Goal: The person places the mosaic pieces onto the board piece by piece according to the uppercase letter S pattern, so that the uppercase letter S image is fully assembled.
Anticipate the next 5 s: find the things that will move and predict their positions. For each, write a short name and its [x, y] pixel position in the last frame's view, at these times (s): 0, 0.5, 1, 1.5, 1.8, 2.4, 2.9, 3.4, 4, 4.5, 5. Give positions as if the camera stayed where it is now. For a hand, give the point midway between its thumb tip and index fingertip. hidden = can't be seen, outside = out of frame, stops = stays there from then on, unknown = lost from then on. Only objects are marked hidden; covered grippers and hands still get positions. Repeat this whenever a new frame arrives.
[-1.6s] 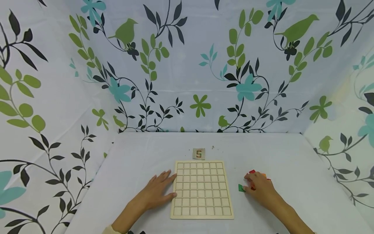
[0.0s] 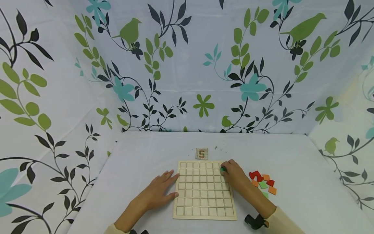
dark green quarter-circle tile: [223, 170] [212, 171] stops
orange square tile: [272, 190] [272, 190] [272, 190] [272, 190] [272, 190] [272, 191] [273, 191] [273, 190] [280, 193] [279, 177] [234, 162]
right hand: [218, 170] [207, 172] [207, 174] [207, 175] [211, 174] [256, 179] [267, 191] [269, 189] [276, 192] [275, 177] [231, 162]

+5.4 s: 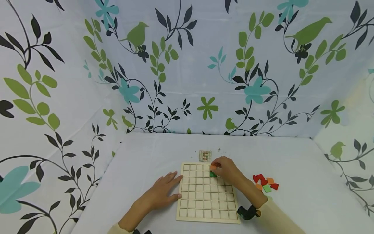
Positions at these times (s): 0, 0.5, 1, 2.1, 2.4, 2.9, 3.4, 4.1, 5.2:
orange square tile: [213, 167] [205, 171] stops
red quarter-circle tile: [275, 187] [275, 187] [275, 187] [276, 185] [277, 185] [284, 186] [283, 185] [275, 171] [202, 170]
right hand: [209, 168] [202, 173] [202, 176] [268, 179] [271, 184] [279, 186] [280, 184] [271, 172] [199, 169]

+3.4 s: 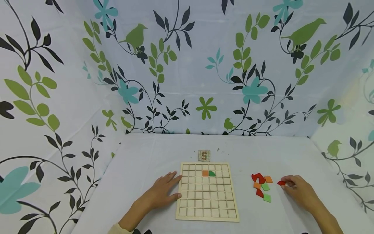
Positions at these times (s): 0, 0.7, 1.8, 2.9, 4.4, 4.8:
red quarter-circle tile: [281, 183] [273, 170] [201, 170] [198, 174] stops
right hand: [278, 183] [269, 171] [198, 169] [195, 176] [263, 177] [262, 178]

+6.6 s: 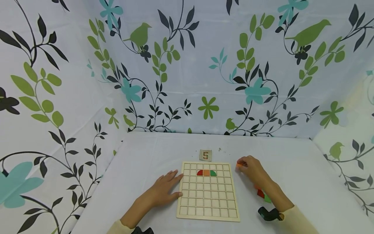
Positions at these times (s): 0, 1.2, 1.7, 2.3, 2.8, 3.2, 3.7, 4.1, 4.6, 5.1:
orange square tile: [239, 166] [199, 179] stops
red quarter-circle tile: [255, 178] [255, 178] [255, 178] [255, 178] [255, 178] [254, 176] [253, 174] [250, 172] [245, 169] [232, 164]
right hand: [234, 165] [197, 181] [199, 182] [238, 173] [251, 185] [248, 183] [247, 175] [245, 174] [240, 171] [227, 165]

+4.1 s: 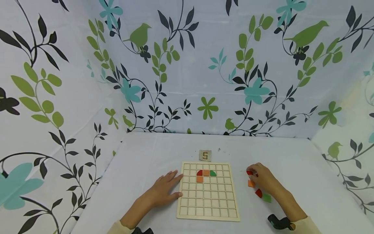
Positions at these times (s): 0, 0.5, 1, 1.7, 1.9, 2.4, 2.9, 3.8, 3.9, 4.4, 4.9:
red quarter-circle tile: [250, 172] [245, 169] [231, 164] [203, 180] [200, 183] stops
right hand: [244, 173] [239, 171] [227, 165] [199, 182] [196, 187] [196, 187] [195, 187] [196, 187] [196, 186] [213, 186] [251, 175]

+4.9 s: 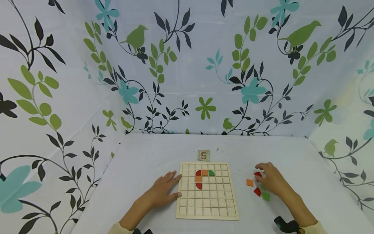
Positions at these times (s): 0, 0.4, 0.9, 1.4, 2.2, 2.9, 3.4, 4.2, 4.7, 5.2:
orange square tile: [250, 183] [250, 183] [250, 183] [250, 183] [250, 183] [250, 183] [250, 183] [249, 183] [246, 181] [238, 178]
red quarter-circle tile: [257, 174] [256, 174] [252, 172] [250, 174] [246, 172] [244, 173] [243, 173] [242, 174] [242, 174] hidden
right hand: [250, 173] [251, 176] [243, 174] [244, 174] [240, 175] [237, 175] [238, 175] [244, 182] [241, 181] [233, 178]

